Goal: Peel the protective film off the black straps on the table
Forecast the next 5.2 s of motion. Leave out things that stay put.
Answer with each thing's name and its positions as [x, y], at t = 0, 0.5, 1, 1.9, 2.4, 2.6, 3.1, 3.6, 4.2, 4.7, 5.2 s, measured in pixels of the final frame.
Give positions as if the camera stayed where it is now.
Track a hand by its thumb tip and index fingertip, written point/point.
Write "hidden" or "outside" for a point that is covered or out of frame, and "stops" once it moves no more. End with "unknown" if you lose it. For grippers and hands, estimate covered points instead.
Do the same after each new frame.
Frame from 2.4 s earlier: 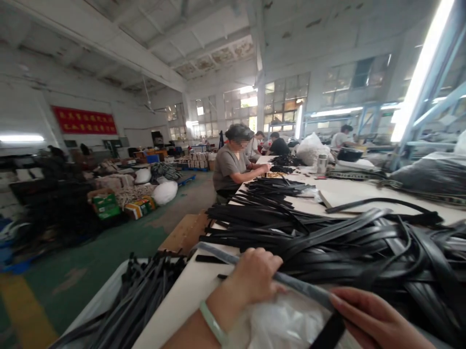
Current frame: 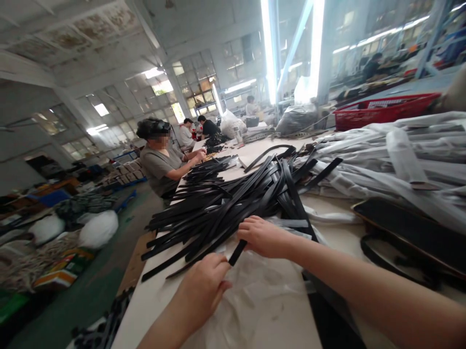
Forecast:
black strap: [242, 244] [269, 194] [257, 217] [248, 225] [262, 227] [253, 217] [249, 223] [248, 219] [255, 209] [257, 203] [263, 204]
clear plastic film sleeve: hidden [246, 272] [214, 228] [223, 247] [225, 233] [228, 237] [232, 243] [226, 245] [213, 243] [214, 243] [221, 245]
left hand: [224, 280]/[233, 270] [254, 286]/[252, 280] [214, 224]/[208, 228] [216, 228]/[213, 236] [203, 233]/[196, 223] [216, 231]/[213, 221] [234, 240]/[231, 242] [226, 240]/[222, 247] [215, 230]/[211, 236] [215, 234]/[218, 236] [218, 240]/[219, 245]
right hand: [244, 250]/[243, 244] [247, 218]/[248, 220] [231, 258]/[228, 235] [228, 279]/[229, 275] [242, 222]/[241, 210] [238, 237]/[231, 220] [234, 247]/[227, 225] [234, 250]/[226, 227] [231, 251]/[232, 236] [236, 230]/[245, 240] [237, 233]/[248, 241]

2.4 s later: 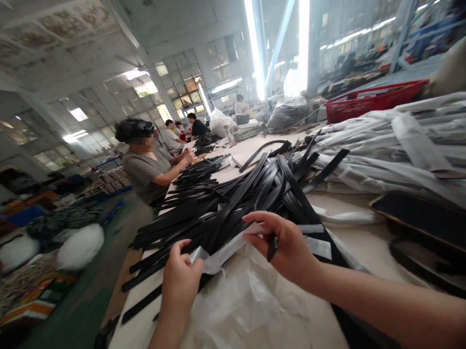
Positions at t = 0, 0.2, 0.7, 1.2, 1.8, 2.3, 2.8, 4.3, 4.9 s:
black strap: [274, 242] [259, 229] [255, 236] [253, 231] [260, 219] [262, 210] [270, 211] [272, 218] [274, 184]
clear plastic film sleeve: [226, 252] [231, 260] [236, 267] [228, 270] [211, 268] [212, 267] [222, 269] [236, 285] [204, 222]
left hand: [197, 253]/[188, 239] [214, 253]/[209, 238] [239, 263]/[235, 266] [228, 262]/[223, 273] [212, 250]/[208, 258] [212, 254]/[216, 257] [217, 262]/[219, 269] [234, 269]/[239, 274] [157, 249]/[156, 249]
right hand: [247, 237]/[244, 221] [243, 258]/[232, 236] [239, 271]/[227, 242] [239, 275]/[226, 246] [236, 279]/[236, 257] [240, 249]/[252, 260] [242, 252]/[256, 260] [237, 285]/[250, 274] [263, 194]/[282, 210]

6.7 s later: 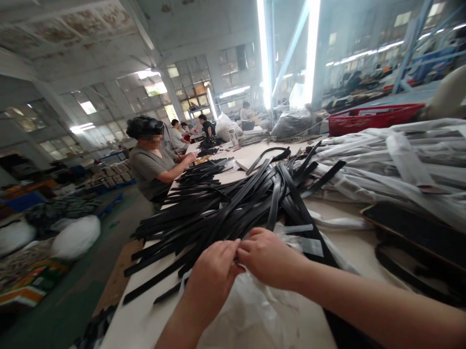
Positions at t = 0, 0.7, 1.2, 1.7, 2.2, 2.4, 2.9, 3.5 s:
black strap: [273, 215] [279, 212] [275, 221] [228, 253] [233, 250] [231, 250] [226, 246] [225, 254]
clear plastic film sleeve: [237, 262] [172, 278] [175, 269] [157, 285] [154, 289] [158, 277] [148, 268] [158, 272]
left hand: [235, 262]/[241, 248] [216, 252]/[223, 256] [210, 249]/[217, 249] [218, 251]/[220, 252] [223, 260]/[215, 241] [210, 246]/[206, 260] [199, 239]/[194, 255] [203, 244]/[202, 258]
right hand: [242, 262]/[245, 263] [248, 250]/[252, 257] [247, 247]/[249, 248] [242, 259]/[230, 245] [238, 254]/[236, 245] [237, 254]/[236, 249] [242, 246]/[246, 247] [240, 253]/[245, 260]

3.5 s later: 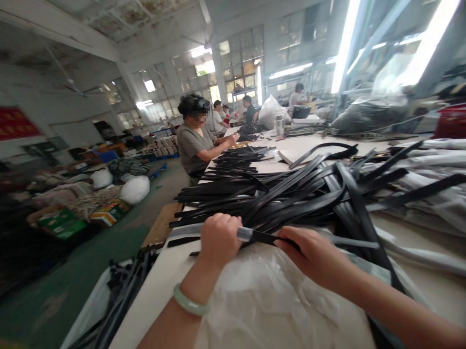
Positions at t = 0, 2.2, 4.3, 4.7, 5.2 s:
black strap: hidden hidden [260, 259] [260, 259] [270, 234]
clear plastic film sleeve: hidden hidden hidden [257, 224] [242, 231]
left hand: [238, 221]/[234, 232] [124, 269]/[114, 248] unknown
right hand: [276, 240]/[279, 249] [274, 277]/[260, 255] [302, 247]/[298, 243] [301, 255]/[308, 257] [274, 229]/[273, 228]

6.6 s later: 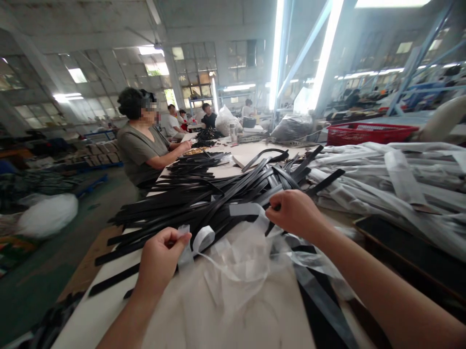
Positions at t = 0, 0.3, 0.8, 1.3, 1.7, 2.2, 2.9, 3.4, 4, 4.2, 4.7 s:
black strap: [272, 218] [276, 186] [234, 232] [228, 241] [272, 224] [224, 251] [231, 254] [237, 250] [238, 255] [238, 269] [236, 274]
clear plastic film sleeve: [200, 238] [198, 245] [202, 240] [205, 242] [203, 242] [184, 256] [216, 268] [224, 268] [228, 271] [231, 283] [232, 283]
left hand: [190, 234]/[183, 247] [193, 239]/[181, 253] [200, 243]/[190, 257] [202, 247]/[207, 247] [201, 263]/[211, 253] [215, 263]/[217, 281] [219, 273]/[217, 289] [225, 270]/[220, 295] [229, 263]/[231, 289] [231, 265]/[235, 292] [229, 265]/[235, 292]
right hand: [271, 207]/[282, 216] [283, 188]/[289, 205] [240, 236]/[238, 234] [237, 242]/[234, 242] [226, 262]/[227, 254] [239, 245]/[237, 244] [245, 246]/[249, 251] [248, 236]/[256, 242] [243, 230]/[253, 236] [238, 241]/[250, 250] [235, 247]/[248, 252]

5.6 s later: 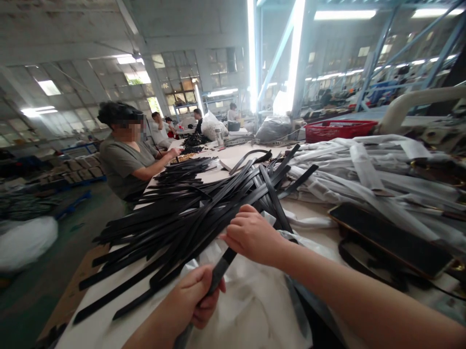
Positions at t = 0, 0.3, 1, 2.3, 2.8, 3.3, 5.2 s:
black strap: [224, 263] [227, 246] [209, 256] hidden hidden hidden hidden
clear plastic film sleeve: [217, 275] [214, 268] [205, 265] hidden hidden hidden hidden
left hand: [215, 265]/[221, 289] [211, 262]/[218, 286] [204, 258]/[213, 279] unknown
right hand: [221, 236]/[237, 242] [234, 206]/[250, 220] [219, 226]/[223, 245] [218, 280]/[211, 268] [217, 264]/[212, 262] [219, 297]/[202, 266] outside

